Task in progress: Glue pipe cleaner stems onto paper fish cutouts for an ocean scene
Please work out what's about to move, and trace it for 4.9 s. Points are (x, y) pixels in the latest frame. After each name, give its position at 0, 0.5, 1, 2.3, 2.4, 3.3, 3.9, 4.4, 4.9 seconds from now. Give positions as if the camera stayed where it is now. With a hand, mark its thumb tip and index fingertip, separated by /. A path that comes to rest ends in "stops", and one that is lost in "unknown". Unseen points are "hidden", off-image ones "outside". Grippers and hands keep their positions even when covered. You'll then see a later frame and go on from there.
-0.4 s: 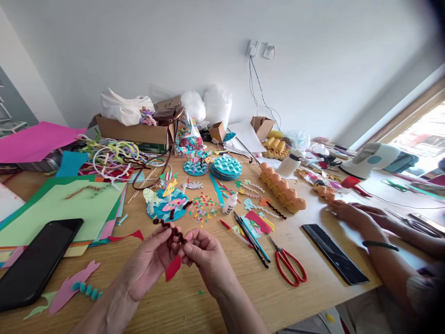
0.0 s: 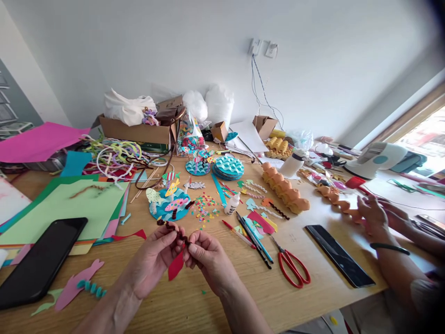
dark brown coiled pipe cleaner: (177, 230) (186, 238) (187, 245) (183, 244) (183, 243) (210, 230) (199, 247) (195, 255) (189, 258)
left hand: (179, 234)/(176, 228) (182, 238)/(181, 227) (181, 242)/(182, 244) (176, 236)/(172, 239) (175, 236)/(171, 237) outside (187, 241)/(186, 245) (186, 244)/(185, 249) (183, 248)/(181, 251)
right hand: (190, 244)/(191, 246) (191, 242)/(194, 241) (188, 249)/(185, 250) (189, 247)/(195, 255) (190, 248)/(197, 255) (217, 235)/(222, 242) (204, 249)/(204, 256) (191, 256)/(186, 258) (189, 259)/(183, 266)

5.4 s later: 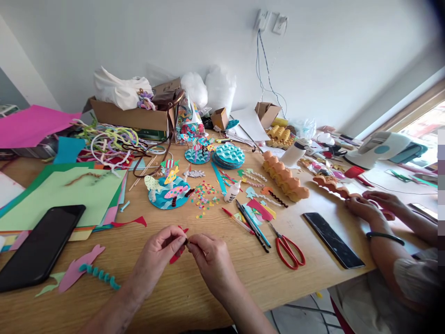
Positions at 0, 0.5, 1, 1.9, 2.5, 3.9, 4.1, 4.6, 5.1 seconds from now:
dark brown coiled pipe cleaner: (188, 243) (186, 245) (188, 244) (190, 239) (186, 238) (186, 239) (186, 234) (200, 244) (207, 241)
red paper fish cutout: (177, 253) (177, 253) (177, 253) (177, 253) (177, 253) (177, 253) (177, 253) (177, 253) (178, 244)
left hand: (187, 236)/(186, 244) (188, 234)/(183, 245) (192, 237)/(186, 247) (183, 242)/(189, 241) (182, 238)/(183, 245) (187, 240)/(182, 247) (180, 235)/(180, 235) (175, 238)/(182, 227) (174, 260)/(182, 247)
right hand: (189, 242)/(183, 251) (189, 242)/(185, 251) (189, 242)/(185, 251) (190, 240)/(190, 244) (189, 238)/(184, 243) (189, 238)/(184, 244) (189, 234)/(185, 240) (193, 233)/(193, 235) (207, 241)/(204, 244)

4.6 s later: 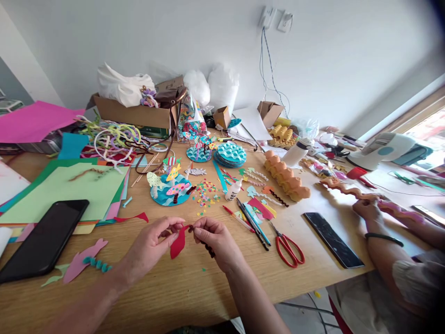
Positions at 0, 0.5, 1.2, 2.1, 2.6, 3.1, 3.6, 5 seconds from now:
dark brown coiled pipe cleaner: (202, 239) (208, 237) (206, 242) (205, 242) (204, 251) (204, 251) (204, 251) (203, 245)
red paper fish cutout: (178, 243) (180, 238) (171, 227) (173, 224) (183, 233) (186, 229) (188, 229) (181, 250)
left hand: (177, 233)/(184, 223) (176, 254)/(183, 242) (170, 226)/(171, 225) (171, 220)/(170, 221) (181, 224)/(175, 232) (170, 214)/(177, 222) (182, 225)/(179, 229) (162, 254)/(182, 252)
right hand: (195, 228)/(195, 230) (208, 237)/(205, 240) (207, 243)/(202, 245) (206, 243)/(203, 246) (193, 234)/(197, 228) (195, 228)/(199, 232) (198, 226)/(202, 229) (208, 246)/(202, 249)

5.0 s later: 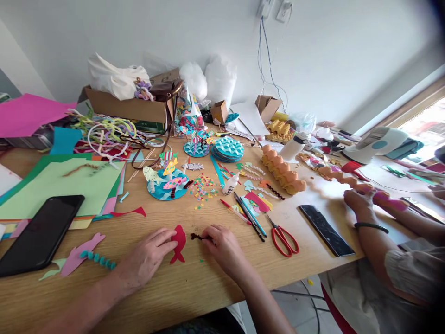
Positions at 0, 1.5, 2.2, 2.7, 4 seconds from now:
dark brown coiled pipe cleaner: (200, 238) (186, 239) (185, 238) (185, 238) (223, 245)
left hand: (160, 247)/(179, 245) (171, 247)/(184, 242) (167, 248)/(184, 241) (170, 248)/(185, 242) (165, 245)/(180, 245)
right hand: (205, 239)/(200, 242) (190, 240)/(183, 242) (189, 240)/(182, 241) (188, 242)/(184, 243) (229, 190)/(229, 184)

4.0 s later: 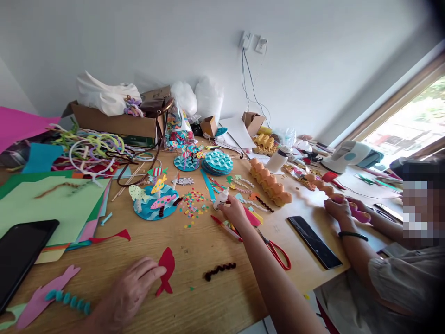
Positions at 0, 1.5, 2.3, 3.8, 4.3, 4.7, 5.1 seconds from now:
small white glue bottle: (221, 199) (200, 249) (185, 252) (180, 256) stops
left hand: (150, 275)/(168, 273) (146, 277)/(167, 274) (152, 282)/(169, 276) (158, 280)/(171, 277) stops
right hand: (219, 206)/(220, 199) (197, 254)/(200, 240) (179, 257)/(183, 250) (172, 262)/(182, 258) (172, 260)/(181, 255) stops

